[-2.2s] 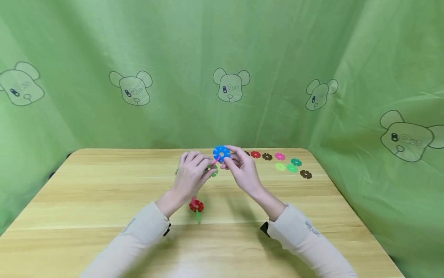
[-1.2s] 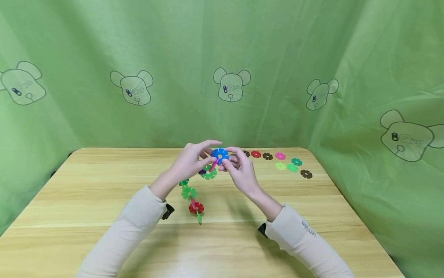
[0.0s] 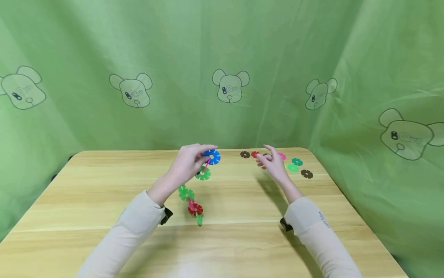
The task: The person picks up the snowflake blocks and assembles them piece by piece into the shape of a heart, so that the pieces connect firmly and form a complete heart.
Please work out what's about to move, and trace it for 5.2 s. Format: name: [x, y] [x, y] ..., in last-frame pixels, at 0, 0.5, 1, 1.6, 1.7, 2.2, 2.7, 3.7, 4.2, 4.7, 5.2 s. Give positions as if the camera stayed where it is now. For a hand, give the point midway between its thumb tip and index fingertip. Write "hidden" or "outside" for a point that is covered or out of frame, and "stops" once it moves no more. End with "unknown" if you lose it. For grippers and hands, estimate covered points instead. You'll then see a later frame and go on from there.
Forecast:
multicolored snowflake block chain: [187, 190] [186, 192] [186, 192] [186, 193] [186, 193] [184, 192] [187, 190] [198, 184] [194, 183] [198, 180] [198, 182]
yellow snowflake block: [280, 166] [280, 166] [276, 170] [277, 176] [277, 176] [254, 173] [229, 157] [221, 160] stops
right hand: [271, 149] [284, 166] [284, 172] [287, 176] [287, 178] [267, 171] [242, 154] [235, 155] [235, 156] [238, 156] [235, 158]

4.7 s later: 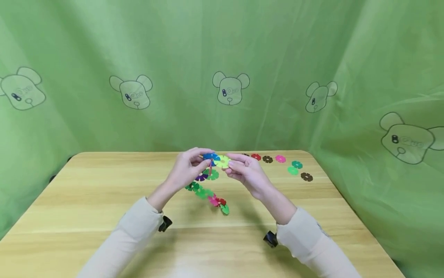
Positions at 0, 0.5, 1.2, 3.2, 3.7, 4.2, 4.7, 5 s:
multicolored snowflake block chain: [197, 183] [198, 185] [190, 187] [191, 191] [190, 191] [192, 194] stops
yellow snowflake block: [222, 161] [219, 162] [215, 164] [215, 168] [214, 167] [217, 169] stops
brown snowflake block: [307, 177] [307, 177] [307, 177] [297, 185] [257, 166] [236, 170] [231, 173] [230, 172]
left hand: [224, 157] [232, 158] [229, 164] [228, 169] [228, 168] [231, 168] [233, 171] [234, 171]
right hand: [238, 158] [235, 161] [256, 154] [308, 184] [271, 166] [247, 164] [240, 169] [241, 170]

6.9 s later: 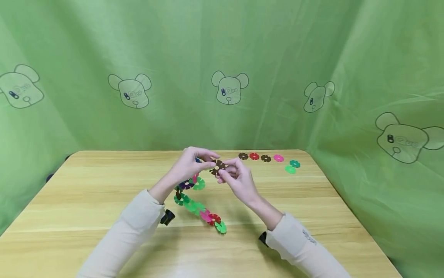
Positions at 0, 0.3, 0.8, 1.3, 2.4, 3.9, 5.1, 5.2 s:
yellow snowflake block: [211, 164] [208, 165] hidden hidden hidden hidden [200, 167] [200, 167]
light green snowflake block: [290, 169] [290, 169] [289, 169] [289, 169] [283, 175] [227, 168] stops
left hand: [228, 161] [225, 159] [224, 162] [223, 163] [226, 164] [221, 160] [217, 158] [217, 158]
right hand: [232, 168] [236, 163] [284, 157] [296, 174] [296, 176] [237, 164] stops

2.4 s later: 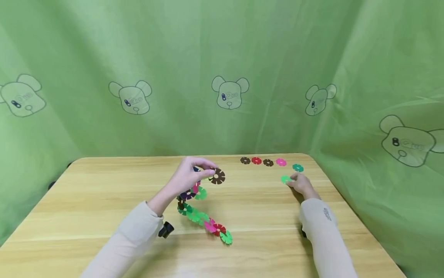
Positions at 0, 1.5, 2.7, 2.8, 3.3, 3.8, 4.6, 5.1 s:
brown snowflake block: [216, 176] [212, 172] stops
light green snowflake block: [286, 179] [227, 174] [229, 171] [228, 172] stops
left hand: [227, 170] [221, 166] stops
right hand: [299, 180] [238, 169] [240, 167] [239, 169] [237, 169] [234, 170] [236, 166] [236, 166]

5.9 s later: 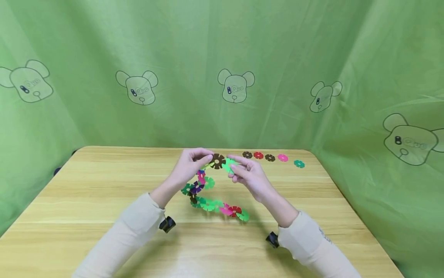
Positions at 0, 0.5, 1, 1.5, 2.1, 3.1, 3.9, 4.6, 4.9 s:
multicolored snowflake block chain: [195, 194] [198, 194] [201, 192] [209, 191] [202, 198] [198, 202] stops
brown snowflake block: [217, 161] [215, 162] [220, 160] [219, 163] [210, 169] [205, 175] stops
light green snowflake block: [230, 165] [227, 167] [228, 164] [229, 165] [220, 170] [217, 177] stops
teal snowflake block: [299, 164] [299, 164] [299, 164] [299, 164] [299, 164] [299, 163] [298, 170] [281, 167] [261, 165]
left hand: [224, 156] [222, 158] [226, 157] [226, 160] [236, 170] [231, 177] stops
right hand: [239, 161] [237, 162] [240, 158] [245, 162] [239, 168] [305, 170] [304, 169] [291, 171] [269, 168]

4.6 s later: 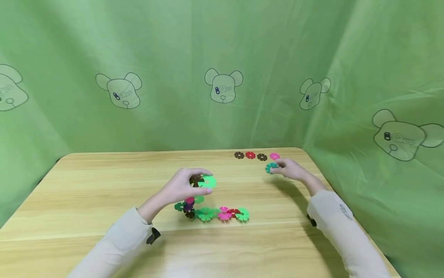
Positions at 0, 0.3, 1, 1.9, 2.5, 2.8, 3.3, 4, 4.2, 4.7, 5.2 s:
multicolored snowflake block chain: [189, 208] [188, 209] [191, 213] [186, 212] [184, 213] [177, 212] stops
brown snowflake block: [196, 181] [194, 181] [196, 181] [187, 180] [185, 175] [179, 175] [178, 176] [177, 178] [178, 178] [179, 177] [176, 174]
light green snowflake block: [207, 182] [206, 181] [208, 183] [199, 181] [195, 180] [188, 181] [187, 183] [186, 185] [187, 185] [188, 185] [185, 182]
teal snowflake block: [272, 168] [250, 167] [221, 182] [210, 181] [203, 178] [197, 178] [196, 179] [195, 181] [195, 181] [196, 181] [193, 178]
brown snowflake block: [239, 155] [239, 155] [239, 155] [239, 155] [239, 155] [239, 155] [238, 155] [237, 158] [237, 159] [238, 167] [238, 173]
left hand: [224, 182] [221, 182] [224, 181] [216, 179] [214, 170] [209, 173] [208, 174] [208, 176] [208, 176] [209, 176] [206, 173]
right hand: [283, 171] [259, 169] [230, 180] [224, 178] [222, 172] [243, 157] [248, 162] [250, 163] [251, 163] [250, 167] [248, 172]

